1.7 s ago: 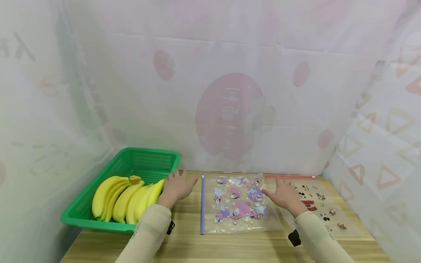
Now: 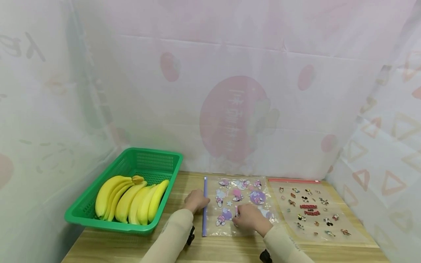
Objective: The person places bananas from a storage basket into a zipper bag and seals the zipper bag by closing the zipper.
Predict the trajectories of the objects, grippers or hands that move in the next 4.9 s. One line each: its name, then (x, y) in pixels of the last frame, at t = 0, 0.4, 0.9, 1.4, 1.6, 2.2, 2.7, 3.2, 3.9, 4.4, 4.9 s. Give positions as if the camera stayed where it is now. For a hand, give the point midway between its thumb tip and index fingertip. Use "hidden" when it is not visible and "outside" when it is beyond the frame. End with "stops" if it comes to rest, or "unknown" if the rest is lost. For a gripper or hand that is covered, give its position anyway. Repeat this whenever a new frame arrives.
left hand: (200, 201) (199, 201) (200, 197) (201, 196) (203, 194) (205, 195) (208, 196) (211, 196) (209, 191) (208, 193) (206, 193)
right hand: (230, 218) (225, 222) (226, 221) (227, 219) (228, 218) (219, 214) (212, 215) (217, 215) (216, 213) (216, 210) (221, 209)

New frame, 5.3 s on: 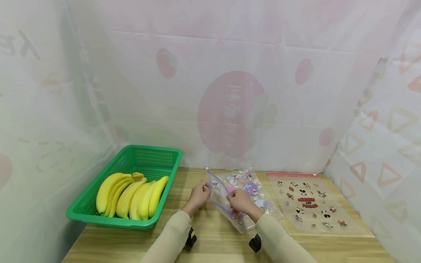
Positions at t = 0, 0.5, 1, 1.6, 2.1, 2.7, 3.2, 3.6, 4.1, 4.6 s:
left hand: (205, 189) (203, 187) (205, 186) (203, 187) (198, 186) (201, 187) (197, 187) (195, 188) (201, 183) (194, 167)
right hand: (224, 200) (229, 197) (230, 193) (229, 184) (235, 177) (234, 175) (235, 174) (237, 176) (230, 176) (230, 177)

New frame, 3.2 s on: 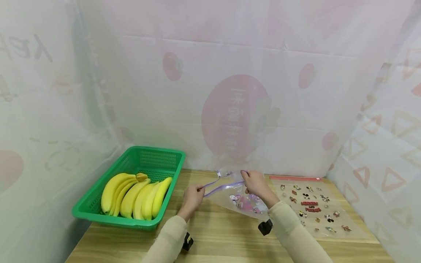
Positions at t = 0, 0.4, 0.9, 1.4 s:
left hand: (199, 188) (198, 189) (203, 184) (197, 168)

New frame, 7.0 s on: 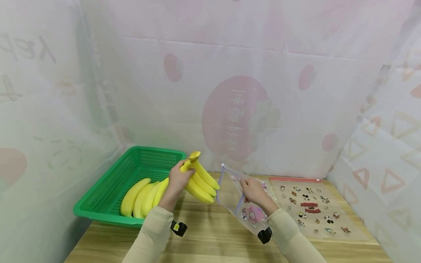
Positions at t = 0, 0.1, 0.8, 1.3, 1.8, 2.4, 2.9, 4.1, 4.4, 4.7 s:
bunch of yellow bananas: (199, 180) (202, 181) (210, 183) (214, 191) (216, 193) (220, 201) (221, 202) (229, 204) (231, 205) (234, 207)
left hand: (187, 165) (190, 166) (197, 169) (200, 174) (202, 176) (209, 185) (212, 192) (218, 194) (220, 193) (219, 191)

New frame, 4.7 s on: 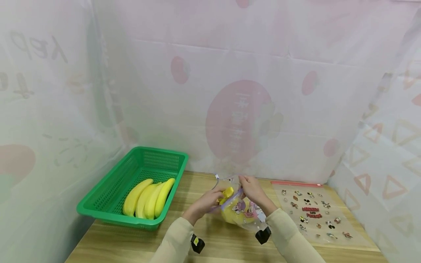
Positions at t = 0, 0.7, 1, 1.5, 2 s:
left hand: (221, 193) (224, 199) (222, 199) (211, 186) (183, 170)

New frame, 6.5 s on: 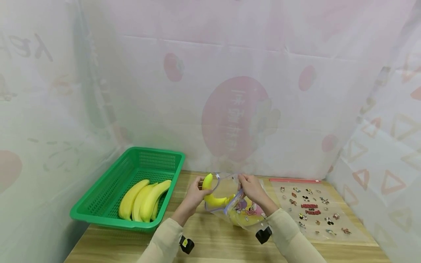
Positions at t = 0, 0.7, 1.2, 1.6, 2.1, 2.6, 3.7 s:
single yellow banana: (212, 199) (218, 192) (223, 194) (224, 196) stops
left hand: (205, 185) (207, 183) (213, 188) (212, 191) (216, 189) (218, 195) (188, 172)

